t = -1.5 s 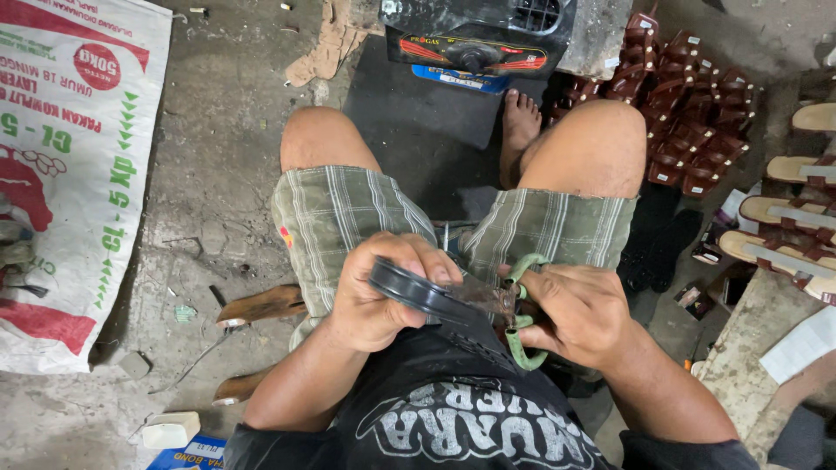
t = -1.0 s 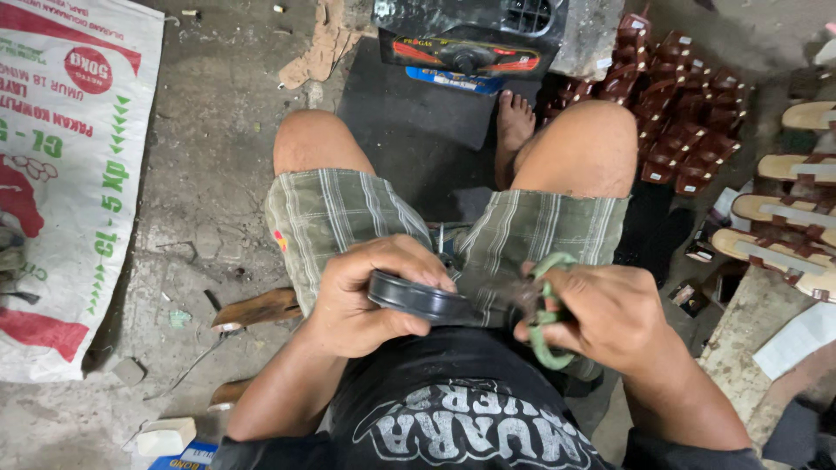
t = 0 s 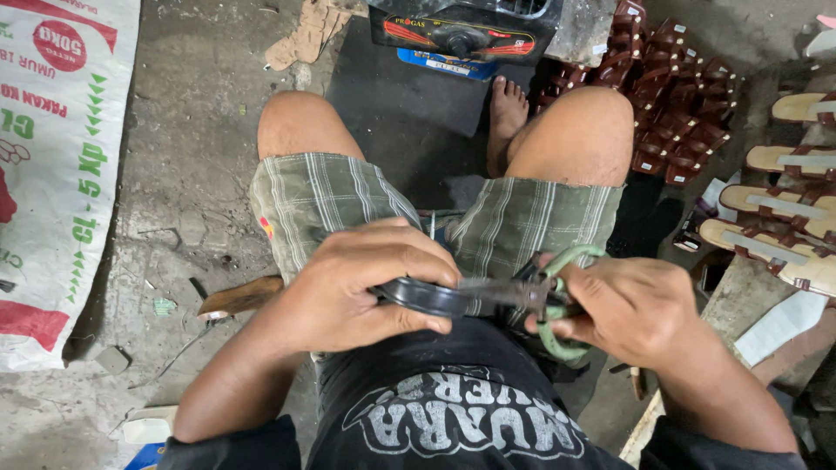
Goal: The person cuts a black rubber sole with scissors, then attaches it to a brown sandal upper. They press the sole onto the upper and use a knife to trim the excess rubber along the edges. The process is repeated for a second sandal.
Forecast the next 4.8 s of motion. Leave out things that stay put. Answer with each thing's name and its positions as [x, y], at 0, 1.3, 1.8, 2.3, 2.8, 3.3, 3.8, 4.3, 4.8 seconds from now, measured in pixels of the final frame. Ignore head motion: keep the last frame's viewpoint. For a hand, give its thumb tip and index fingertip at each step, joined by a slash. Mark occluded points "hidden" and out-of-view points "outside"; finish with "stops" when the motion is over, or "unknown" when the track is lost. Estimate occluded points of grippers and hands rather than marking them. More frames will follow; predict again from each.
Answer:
green-handled scissors: [536, 295] [570, 304] [505, 292] [520, 301] [515, 287] [512, 284] [565, 294] [540, 303] [547, 310]
black rubber sole: [421, 298] [225, 189] [261, 195] [267, 176] [404, 218] [414, 269] [418, 279] [425, 288] [374, 267]
left hand: [444, 341]/[451, 286] [337, 245]/[296, 162] [420, 297]/[408, 253] [436, 314]/[421, 268] [368, 178]/[364, 138] [440, 276]/[446, 252] [441, 297]/[448, 272] [472, 317]/[455, 288] [468, 322]/[453, 287]
right hand: [532, 322]/[557, 261] [536, 306]/[561, 265] [482, 318]/[519, 264] [507, 335]/[532, 271] [493, 304]/[513, 273] [492, 315]/[526, 265] [562, 307]/[600, 283] [533, 331]/[559, 273] [558, 334]/[586, 290]

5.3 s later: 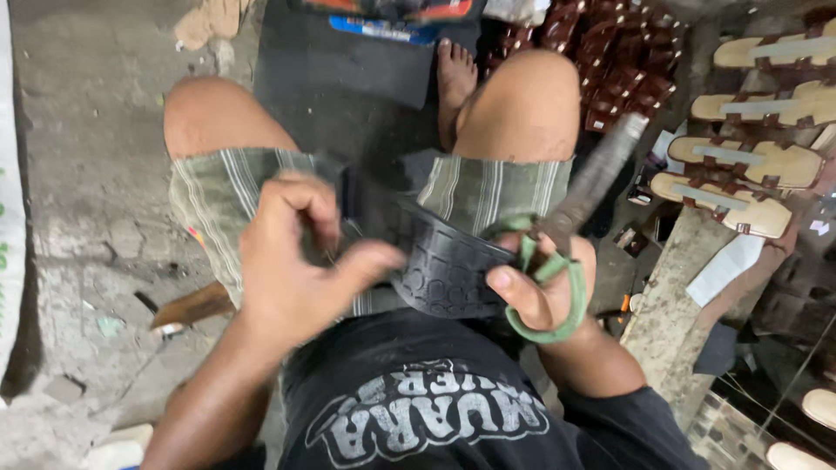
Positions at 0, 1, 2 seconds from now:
green-handled scissors: [554, 238] [493, 285] [503, 285]
black rubber sole: [425, 255] [267, 207] [252, 253]
left hand: [397, 265]/[348, 219] [358, 256]/[303, 201] [380, 300]/[329, 254]
right hand: [490, 280]/[500, 257] [483, 326]/[496, 264] [486, 321]/[497, 270]

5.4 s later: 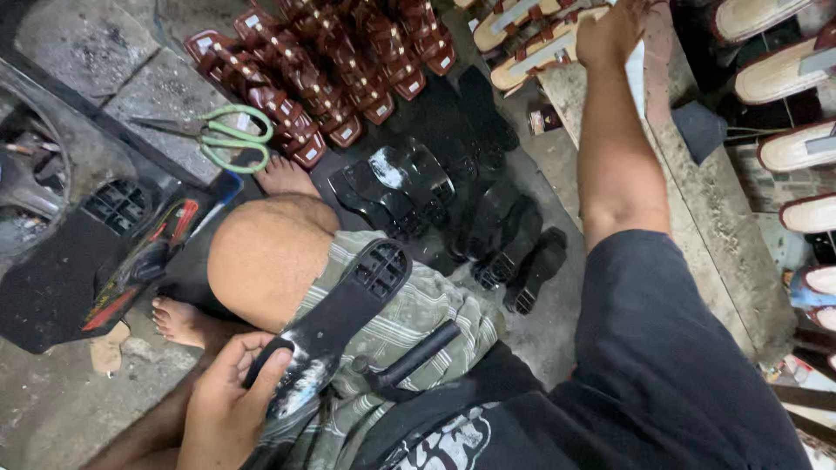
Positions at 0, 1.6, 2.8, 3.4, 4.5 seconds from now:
black rubber sole: [329, 326] [426, 207] [426, 207] [397, 213] [435, 323]
brown strapped sandal upper: [555, 47] outside [64, 428] [272, 439] outside
left hand: [284, 356]/[284, 343] [148, 284]/[88, 246] outside [220, 399]/[212, 368] outside/[206, 467]
right hand: [589, 6]/outside outside [255, 268]/[284, 273] [394, 257]/[389, 225] [342, 417]/[315, 382]

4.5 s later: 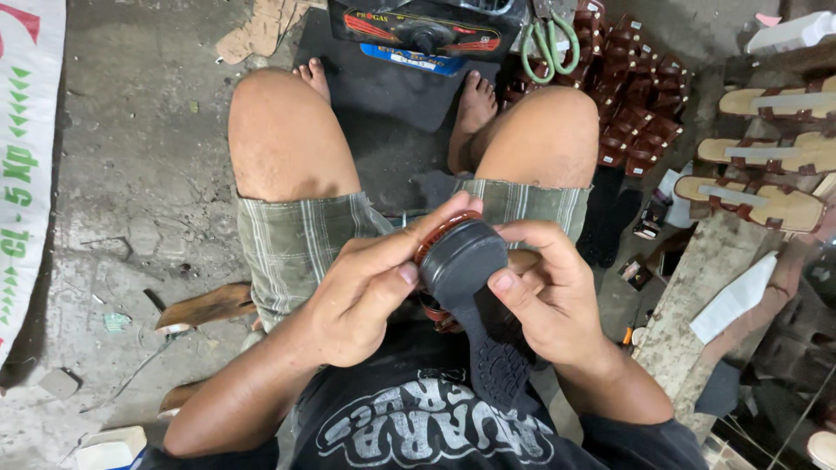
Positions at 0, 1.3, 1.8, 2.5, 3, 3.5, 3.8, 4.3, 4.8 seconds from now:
black rubber sole: [481, 303] [480, 316] [478, 237] [486, 240] [490, 266] [507, 321] [509, 299] [446, 290] [388, 231]
brown strapped sandal upper: [438, 255] [435, 311] [479, 184] [475, 195] [492, 236] [504, 273] [513, 261] [485, 253] [432, 267]
left hand: [415, 264]/[457, 196] [461, 281]/[462, 222] [384, 271]/[355, 185] [453, 276]/[436, 258] [463, 283]/[452, 213] [497, 334]/[506, 293] [489, 310]/[488, 280] [457, 293]/[451, 266] [311, 180]/[289, 137]
right hand: [498, 277]/[500, 237] [488, 305]/[502, 248] [570, 216]/[584, 192] [524, 211]/[538, 190] [555, 242]/[552, 233] [550, 320]/[559, 296] [550, 302]/[563, 275] [540, 271]/[554, 264] [553, 328]/[557, 247]

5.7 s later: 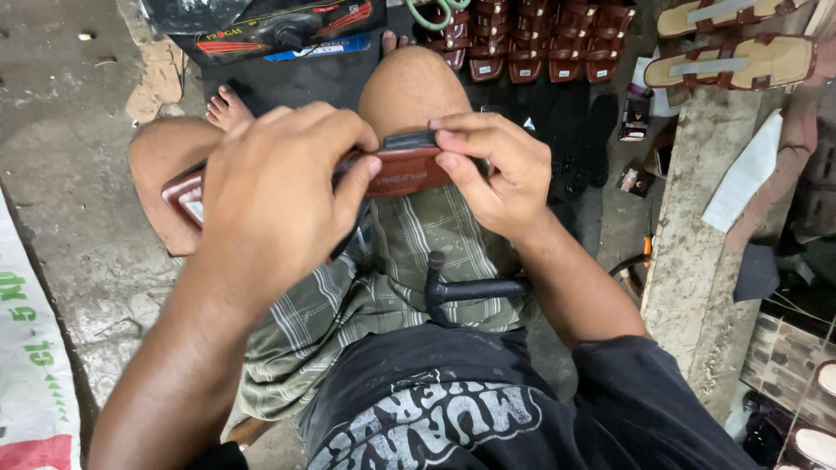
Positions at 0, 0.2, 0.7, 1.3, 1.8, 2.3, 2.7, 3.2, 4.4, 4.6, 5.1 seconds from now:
black rubber sole: [350, 159] [379, 179] [331, 205] [443, 220] [430, 262] [399, 278] [296, 266] [314, 298] [325, 304] [324, 289] [352, 273]
brown strapped sandal upper: [350, 180] [322, 201] [319, 225] [417, 242] [419, 284] [391, 298] [317, 305] [334, 318] [332, 324] [335, 316] [376, 301]
black-handled hammer-like tool: [473, 289] [473, 289] [473, 289] [473, 289] [473, 289] [473, 289] [473, 289] [506, 300] [443, 323] [443, 300] [560, 321]
left hand: [375, 165]/[364, 151] [395, 198]/[376, 184] [406, 219]/[397, 202] [434, 244]/[399, 213] [443, 292]/[410, 264] [416, 325]/[369, 263] [285, 288]/[274, 237] [350, 329]/[303, 267] [372, 322]/[321, 271] [361, 317]/[315, 261] [320, 340]/[260, 291]
right hand: [441, 152]/[445, 134] [443, 184]/[443, 145] [420, 216]/[425, 175] [496, 234]/[476, 192] [483, 283]/[456, 237] [445, 297]/[419, 252] [452, 286]/[423, 238] [450, 302]/[446, 255] [378, 315]/[378, 303] [383, 301]/[381, 287] [477, 322]/[453, 269]

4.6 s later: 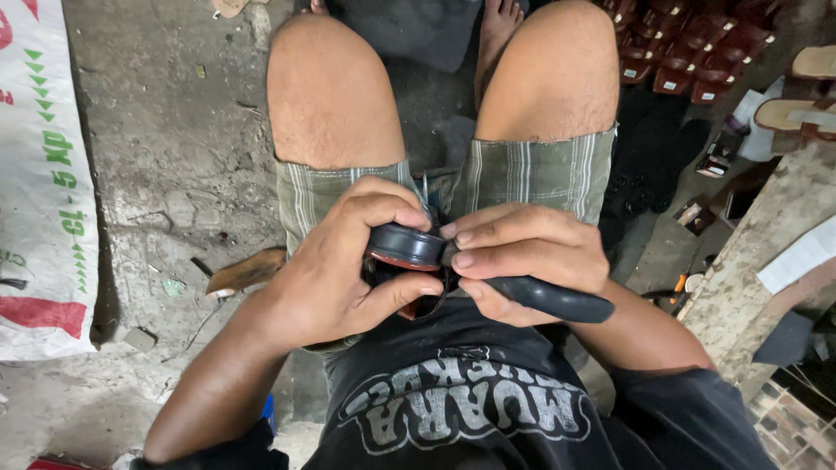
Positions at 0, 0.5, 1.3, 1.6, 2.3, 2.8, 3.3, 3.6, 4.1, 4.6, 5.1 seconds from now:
black rubber sole: [405, 245] [453, 240] [449, 174] [453, 178] [452, 198] [451, 213] [432, 207] [434, 206] [423, 220] [392, 224] [404, 227]
brown strapped sandal upper: [410, 277] [473, 277] [466, 206] [467, 211] [570, 127] [414, 209] [395, 214] [400, 214] [390, 227] [363, 232] [374, 238]
black-handled hammer-like tool: [536, 292] [704, 359] [664, 184] [665, 192] [588, 255] [542, 293] [519, 306] [530, 305] [518, 301] [514, 289] [518, 284]
left hand: [432, 285]/[408, 214] [396, 300]/[355, 234] [383, 224]/[376, 170] [384, 221]/[382, 189] [453, 218]/[451, 193] [427, 269]/[376, 132] [422, 301]/[374, 177] [429, 314]/[373, 189] [422, 304]/[365, 201] [397, 285]/[314, 121] [410, 271]/[331, 133]
right hand: [465, 275]/[468, 260] [581, 330]/[579, 268] [580, 167]/[607, 127] [581, 174]/[608, 132] [515, 263]/[536, 191] [471, 317]/[465, 270] [462, 306]/[462, 291] [464, 306]/[459, 298] [448, 302]/[449, 296] [449, 300]/[447, 289] [440, 286]/[439, 275]

